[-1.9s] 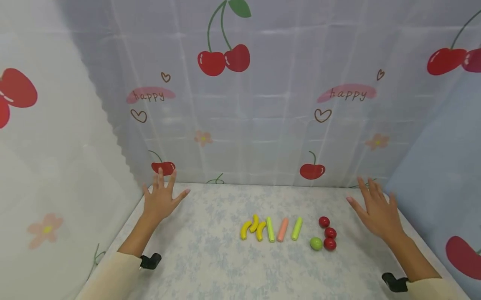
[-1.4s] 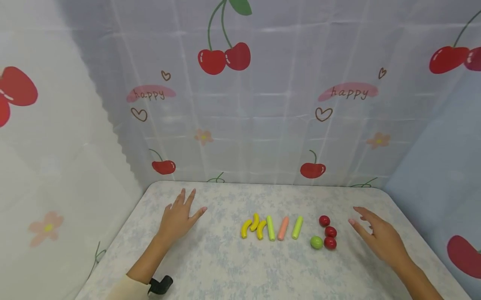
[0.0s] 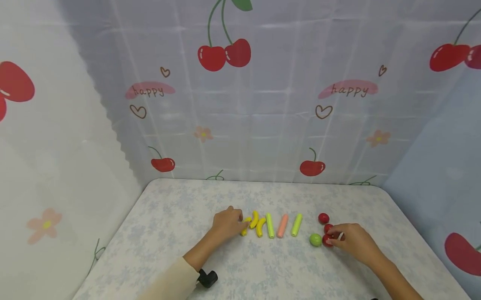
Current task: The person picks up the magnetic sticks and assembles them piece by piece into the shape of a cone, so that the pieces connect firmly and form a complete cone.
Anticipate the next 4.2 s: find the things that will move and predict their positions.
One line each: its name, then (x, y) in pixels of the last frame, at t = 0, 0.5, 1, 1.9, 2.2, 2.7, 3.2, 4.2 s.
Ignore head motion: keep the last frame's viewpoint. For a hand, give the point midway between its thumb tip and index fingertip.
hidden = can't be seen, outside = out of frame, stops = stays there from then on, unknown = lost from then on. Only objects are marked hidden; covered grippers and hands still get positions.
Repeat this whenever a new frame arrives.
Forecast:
yellow curved magnetic stick: (246, 226) (244, 225) (238, 223) (234, 232) (234, 235) (239, 251) (245, 264) (251, 278)
red magnetic ball: (328, 240) (327, 241) (328, 240) (309, 240) (299, 242) (284, 246) (268, 248) (261, 258)
left hand: (247, 223) (246, 225) (242, 222) (241, 229) (241, 233) (248, 248) (254, 261) (258, 269)
right hand: (328, 241) (329, 242) (329, 243) (311, 241) (300, 244) (284, 247) (270, 248) (263, 258)

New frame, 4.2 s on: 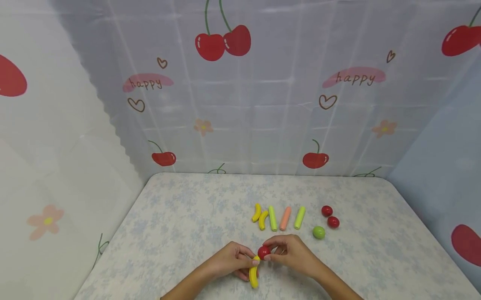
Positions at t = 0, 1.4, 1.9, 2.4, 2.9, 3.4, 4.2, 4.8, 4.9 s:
yellow curved magnetic stick: (262, 220) (262, 220) (262, 221) (262, 222) (260, 222) (260, 219) (273, 236) (275, 244) (275, 245)
right hand: (265, 252) (269, 223) (266, 219) (263, 222) (262, 222) (264, 220) (275, 238) (276, 247) (276, 248)

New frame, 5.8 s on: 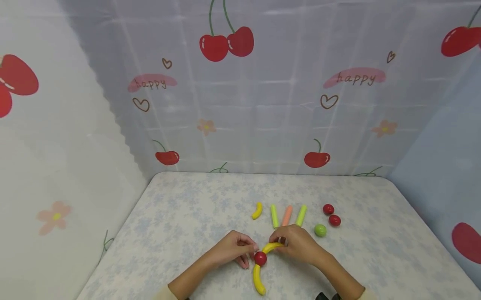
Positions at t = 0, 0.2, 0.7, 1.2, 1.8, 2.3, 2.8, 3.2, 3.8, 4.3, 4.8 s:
yellow curved magnetic stick: (257, 280) (255, 283) (250, 285) (257, 288) (255, 286) (255, 286) (255, 286) (255, 286) (255, 286) (255, 286) (255, 292)
yellow curved magnetic stick: (272, 247) (269, 248) (264, 249) (264, 249) (265, 249) (265, 248) (264, 247) (264, 248) (264, 247) (264, 248) (254, 253)
red magnetic ball: (260, 258) (257, 261) (252, 262) (255, 267) (255, 265) (254, 264) (254, 264) (254, 264) (254, 264) (254, 264) (250, 271)
green magnetic ball: (320, 230) (320, 230) (320, 230) (320, 230) (320, 230) (320, 230) (315, 233) (299, 236) (283, 246) (279, 248) (270, 248)
right hand: (274, 248) (270, 249) (265, 250) (268, 250) (294, 224) (317, 227) (313, 235) (299, 238) (283, 246) (279, 248) (271, 248)

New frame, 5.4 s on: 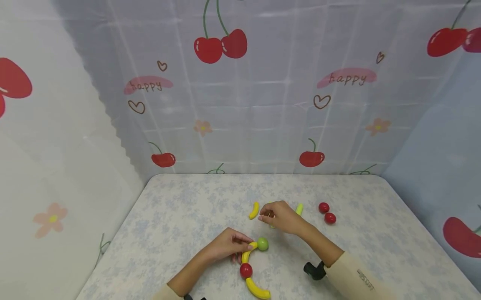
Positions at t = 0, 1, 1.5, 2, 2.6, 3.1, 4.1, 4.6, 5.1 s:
yellow curved magnetic stick: (248, 251) (248, 250) (248, 251) (248, 251) (246, 249) (244, 247) (242, 259) stops
yellow curved magnetic stick: (256, 211) (252, 211) (251, 212) (262, 216) (279, 241) (273, 246) (271, 247) stops
green magnetic ball: (262, 244) (262, 244) (262, 244) (262, 244) (259, 241) (257, 239) (253, 245) stops
left hand: (256, 246) (256, 246) (256, 246) (256, 246) (254, 244) (252, 242) (253, 241) (253, 238) (264, 239)
right hand: (261, 219) (252, 209) (248, 209) (259, 215) (274, 237) (269, 243) (265, 245) (279, 240) (274, 289)

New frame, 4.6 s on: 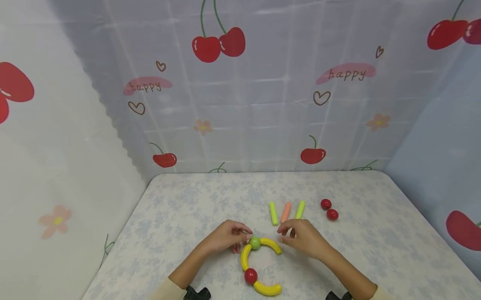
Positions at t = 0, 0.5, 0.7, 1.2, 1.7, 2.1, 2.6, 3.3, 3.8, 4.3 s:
yellow curved magnetic stick: (267, 290) (267, 290) (266, 290) (271, 284) (275, 283) (274, 285) (279, 278) (283, 264) (283, 260) (282, 258)
yellow curved magnetic stick: (244, 257) (244, 257) (244, 257) (242, 261) (243, 270) (243, 269) (246, 273) (260, 281) stops
yellow curved magnetic stick: (271, 244) (271, 244) (272, 244) (266, 241) (260, 243) (260, 243) (258, 243) (253, 247) stops
red magnetic ball: (250, 276) (250, 276) (250, 276) (253, 278) (257, 284) (257, 284) (263, 284) (279, 278) stops
green magnetic ball: (255, 243) (255, 243) (255, 244) (249, 245) (245, 251) (244, 250) (245, 253) (247, 264) stops
left hand: (255, 236) (266, 237) (268, 240) (262, 240) (257, 241) (260, 243) (258, 243) (257, 248) stops
right hand: (281, 238) (277, 286) (275, 293) (279, 283) (285, 271) (285, 281) (286, 272) (282, 256) (282, 253) (311, 219)

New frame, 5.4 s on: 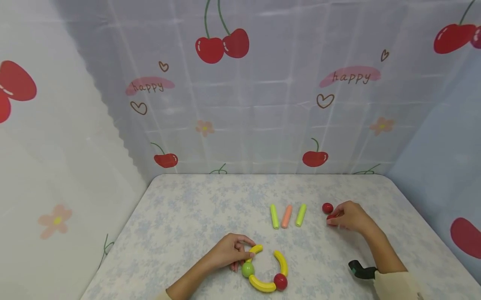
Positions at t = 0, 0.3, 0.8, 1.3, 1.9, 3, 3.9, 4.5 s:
red magnetic ball: (332, 219) (325, 220) (298, 220) (276, 237) (269, 247) stops
right hand: (331, 221) (324, 220) (298, 221) (276, 238) (268, 247) (281, 257) (305, 216) (306, 219)

